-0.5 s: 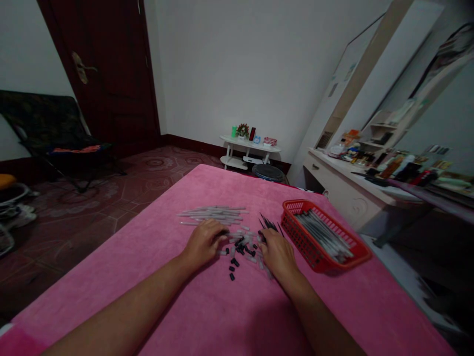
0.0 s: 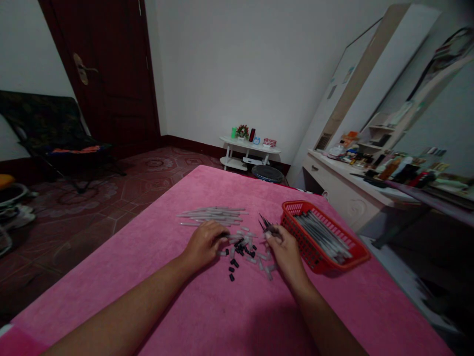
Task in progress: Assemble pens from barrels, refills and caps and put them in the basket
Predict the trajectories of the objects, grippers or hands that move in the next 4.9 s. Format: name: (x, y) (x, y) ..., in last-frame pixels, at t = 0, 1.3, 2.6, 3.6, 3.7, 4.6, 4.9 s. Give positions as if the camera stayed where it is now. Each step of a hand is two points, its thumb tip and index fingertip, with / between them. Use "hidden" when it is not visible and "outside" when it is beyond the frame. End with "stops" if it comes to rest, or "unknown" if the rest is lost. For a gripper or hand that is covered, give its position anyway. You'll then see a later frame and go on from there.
translucent grey pen barrel: (224, 236) (223, 236) (228, 243) (229, 244) (229, 245) (233, 246) (234, 247)
left hand: (230, 238)/(230, 237) (228, 236)/(232, 231) (232, 246)/(236, 243) (234, 247)/(238, 245) stops
right hand: (266, 233)/(265, 231) (257, 256)/(253, 255) (251, 246)/(247, 242) (249, 247)/(248, 249) (250, 246)/(248, 253) stops

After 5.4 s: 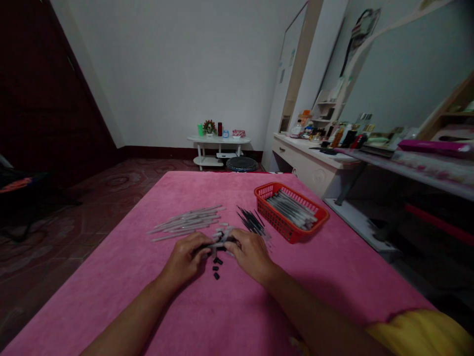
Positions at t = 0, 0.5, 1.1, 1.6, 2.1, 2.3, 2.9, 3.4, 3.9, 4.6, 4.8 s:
translucent grey pen barrel: (212, 245) (177, 222) (189, 231) (192, 232) (198, 236) (200, 238) (200, 241) (206, 231) (296, 202) hidden hidden
clear pen cap: hidden (230, 248) (227, 239) (226, 242) (225, 242) (223, 244) (220, 248) (226, 236) hidden hidden hidden
left hand: (212, 248)/(216, 244) (185, 224)/(181, 222) (195, 228)/(191, 227) (197, 229)/(190, 227) (201, 231)/(191, 231) (202, 232)/(195, 234) (203, 240)/(193, 239) (204, 234)/(201, 233) (190, 232)/(192, 231) (190, 236)/(192, 235) (192, 236)/(196, 232)
right hand: (227, 243)/(227, 245) (227, 256)/(229, 250) (228, 245)/(222, 237) (225, 248)/(224, 247) (226, 246)/(223, 245) (226, 245)/(220, 243) (225, 250)/(226, 258) (231, 234)/(233, 239) (304, 203)/(305, 205) (261, 229)/(259, 229) (260, 238)/(261, 237)

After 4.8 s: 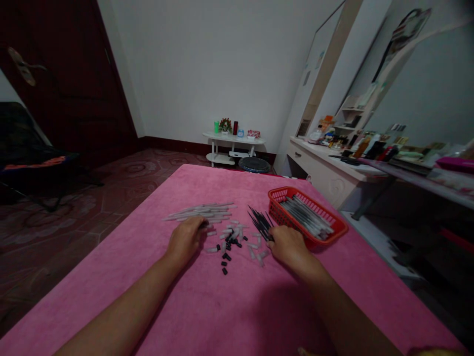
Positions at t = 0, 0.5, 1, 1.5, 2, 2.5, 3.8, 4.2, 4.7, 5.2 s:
translucent grey pen barrel: (206, 223) (205, 226) (206, 226) (218, 237) (192, 215) (211, 230) (219, 237) (219, 238) (220, 239) (222, 241)
black ink refill: hidden (267, 230) (238, 235) (237, 239) hidden hidden hidden hidden hidden hidden
small black pen end plug: hidden hidden hidden hidden (230, 250) (234, 239) (236, 234) (235, 235) (235, 237) hidden
left hand: (205, 229)/(209, 225) (209, 228)/(212, 225) (211, 228)/(214, 224) (218, 240)/(224, 238) (196, 216)/(198, 211) (217, 232)/(221, 229) (224, 241)/(229, 235) stops
right hand: (272, 241)/(272, 241) (269, 235)/(268, 235) (254, 241)/(250, 243) (251, 239)/(246, 240) (229, 257)/(229, 251) (236, 244)/(229, 241) (235, 240)/(231, 237) (234, 240)/(231, 239) (233, 240)/(232, 241) (234, 237)/(235, 246)

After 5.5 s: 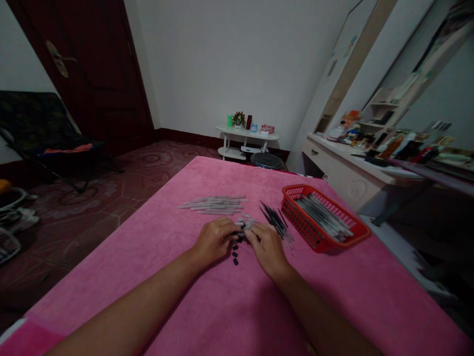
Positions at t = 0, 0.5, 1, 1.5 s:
translucent grey pen barrel: (235, 232) (234, 232) (233, 231) (215, 210)
left hand: (237, 234)/(242, 232) (237, 234)/(242, 232) (234, 233)/(241, 231) (220, 213)/(224, 210)
right hand: (246, 231)/(247, 239) (244, 233)/(246, 239) (243, 232)/(245, 241) (240, 240)/(230, 235)

